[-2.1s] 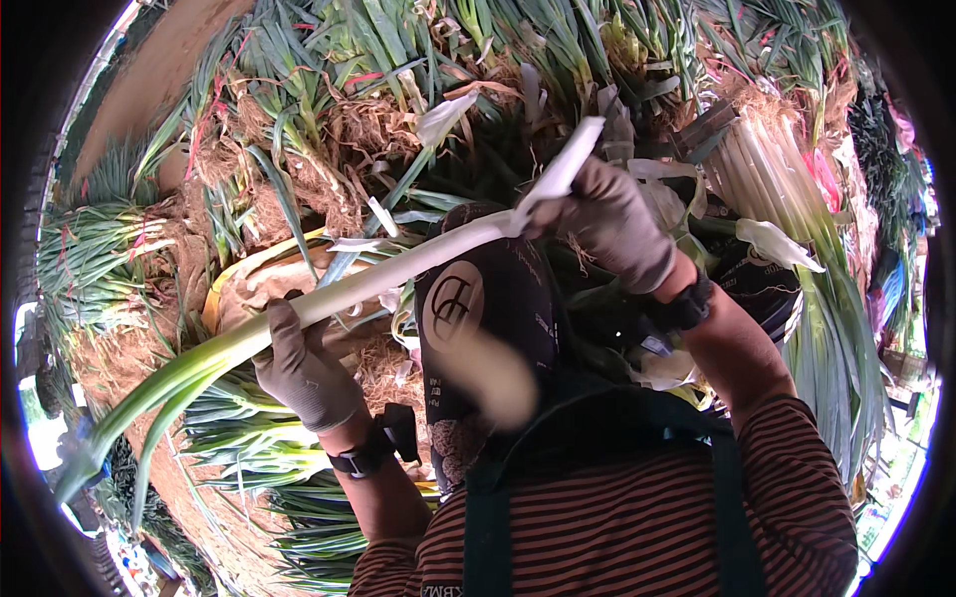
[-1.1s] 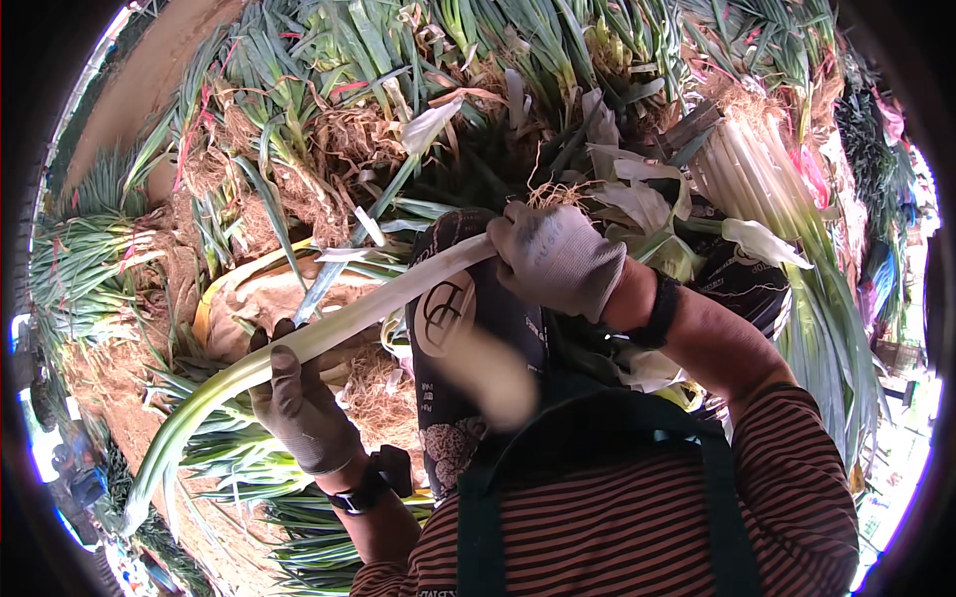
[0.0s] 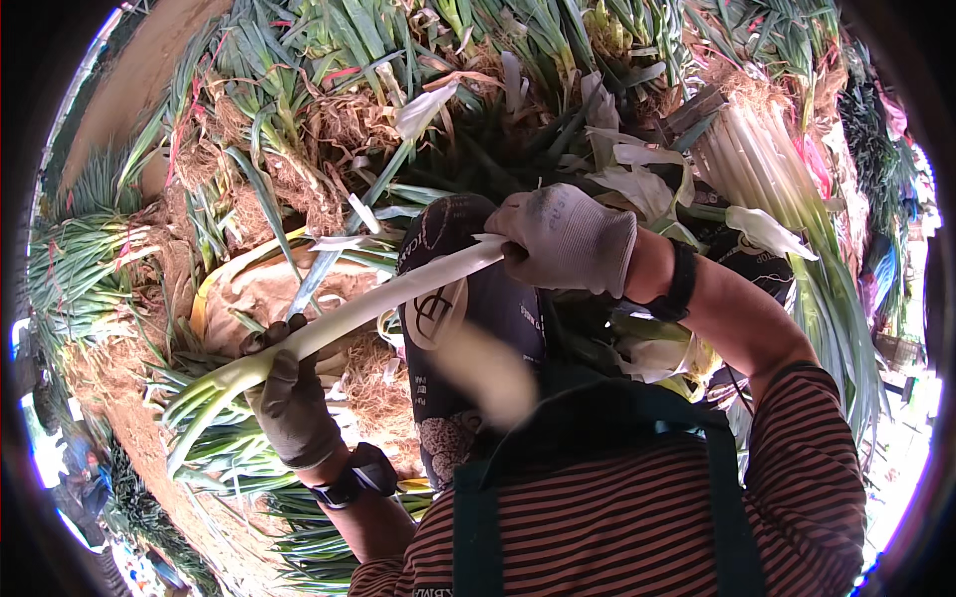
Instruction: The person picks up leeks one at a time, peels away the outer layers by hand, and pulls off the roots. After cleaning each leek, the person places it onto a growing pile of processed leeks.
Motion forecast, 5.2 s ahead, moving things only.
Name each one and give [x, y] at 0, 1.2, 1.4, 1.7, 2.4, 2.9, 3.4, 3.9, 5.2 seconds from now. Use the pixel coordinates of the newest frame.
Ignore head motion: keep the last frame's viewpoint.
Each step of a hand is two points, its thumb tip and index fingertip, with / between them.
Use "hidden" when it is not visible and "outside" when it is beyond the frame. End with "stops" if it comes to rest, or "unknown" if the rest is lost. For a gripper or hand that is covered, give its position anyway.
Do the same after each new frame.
long white-stemmed leek: [309, 339] [311, 389] [333, 400] [350, 422] [276, 373] [564, 120] hidden [886, 195] hidden
thin white leek peel: hidden hidden [481, 263] [562, 165] hidden hidden hidden hidden hidden
left hand: [279, 351]/[265, 329] [326, 417]/[269, 400] [327, 439]/[302, 442] [306, 476]/[314, 477] [205, 377]/[191, 354] [499, 329]/[430, 259] [632, 197]/[634, 125] [700, 154]/[693, 134] [477, 49]/[475, 55]
right hand: [511, 256]/[507, 240] [483, 287]/[483, 266] [502, 256]/[496, 250] [569, 189]/[564, 170] [600, 163]/[600, 154] [669, 89]/[589, 82] unknown

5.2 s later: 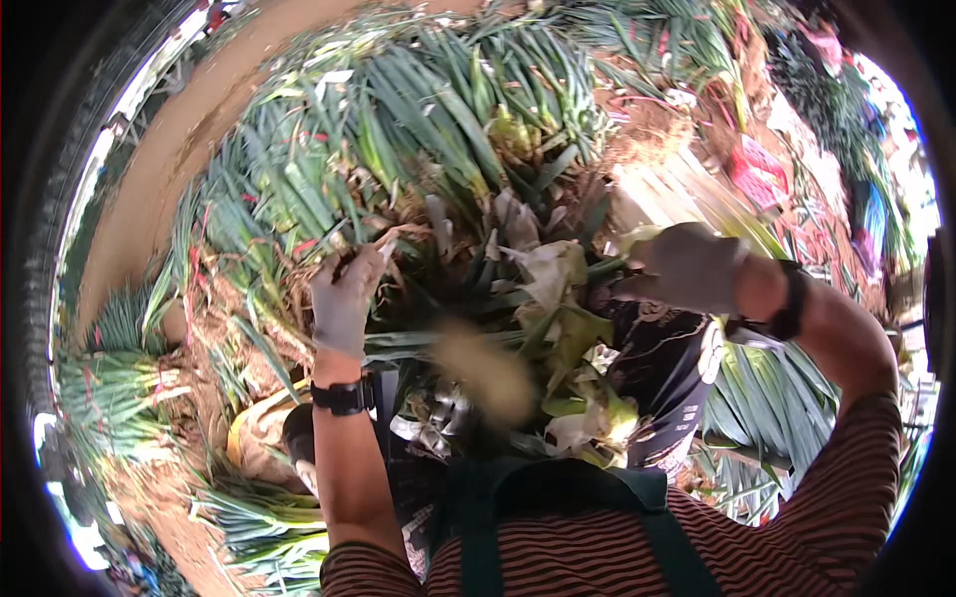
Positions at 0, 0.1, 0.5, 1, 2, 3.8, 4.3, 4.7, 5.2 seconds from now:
bunch of loose leek leaves and peels: [523, 336] [523, 336] [523, 336] [474, 383] [416, 351] [314, 157] stops
long green leek leaf scrap: hidden hidden hidden hidden hidden hidden [304, 334] [304, 334] [338, 378]
left hand: [363, 252]/[369, 250] [325, 314]/[330, 309] [297, 391]/[307, 392] [356, 422]/[372, 429] [351, 359]/[360, 344] [257, 321]/[270, 315] [249, 334]/[266, 330] [251, 340]/[269, 341] [256, 364]/[267, 355]
right hand: [623, 290]/[656, 268] [554, 293]/[584, 270] [531, 309]/[547, 295] [538, 352]/[540, 334] [492, 356]/[492, 341] [345, 272]/[367, 224] [405, 301]/[402, 265] [431, 328]/[428, 323] [472, 367]/[467, 364]

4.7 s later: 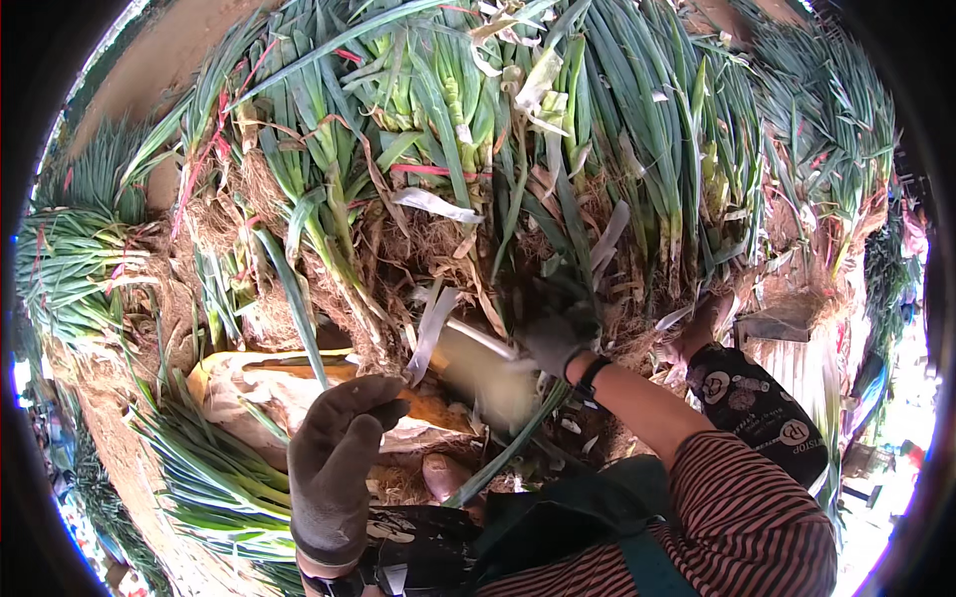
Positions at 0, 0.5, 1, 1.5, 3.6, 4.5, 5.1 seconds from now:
leek with broad green leaves: [318, 231] [318, 231] [318, 231] [335, 244] [495, 469] [553, 525] [483, 533]
long green leek leaf scrap: [511, 445] [488, 463] hidden hidden hidden hidden hidden
left hand: [367, 413]/[375, 382] [387, 480]/[383, 430] [553, 553]/[544, 507] [565, 580]/[553, 543] [500, 430]/[505, 409] [571, 486]/[563, 436] [510, 528]/[501, 505]
right hand: [528, 342]/[523, 331] [554, 402]/[545, 393] outside [373, 278]/[392, 261] [543, 465]/[569, 447] [593, 513]/[582, 481] [642, 414]/[642, 402]

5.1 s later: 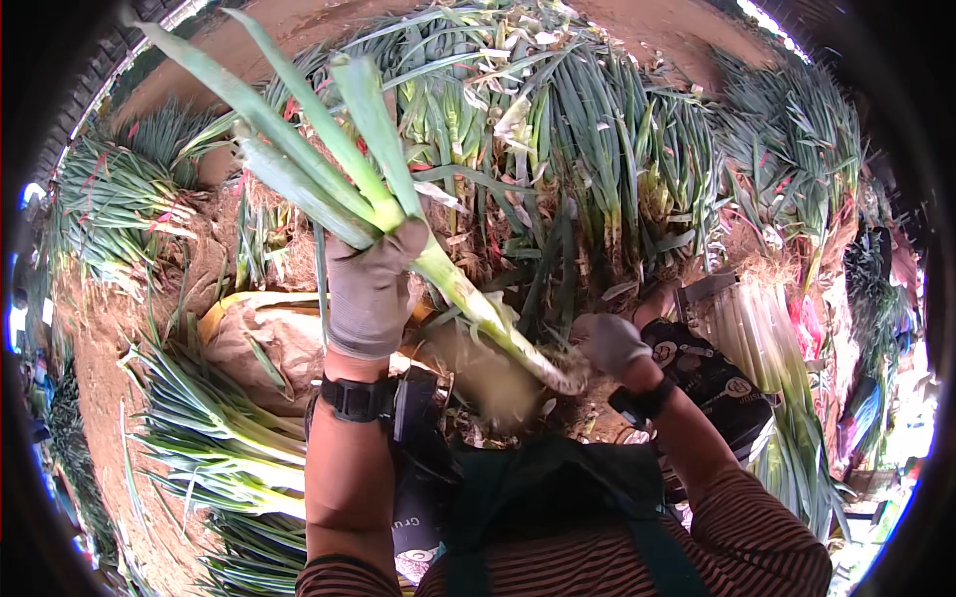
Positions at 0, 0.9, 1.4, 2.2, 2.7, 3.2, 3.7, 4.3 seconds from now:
leek with broad green leaves: [403, 231] [451, 254] [503, 299] [418, 248] [412, 252] [391, 255] [374, 250] [361, 248]
left hand: [418, 228]/[414, 201] [469, 253]/[456, 214] [526, 322]/[526, 274] [424, 226]/[416, 183] [424, 232]/[414, 187] [416, 235]/[406, 180] [383, 250]/[398, 181] [360, 240]/[376, 178]
right hand: [569, 331]/[570, 326] [507, 301]/[492, 296] [494, 360]/[487, 357] [517, 307]/[530, 285] [505, 311]/[515, 303] [517, 297]/[528, 262] [503, 294]/[480, 296] [497, 342]/[501, 319]

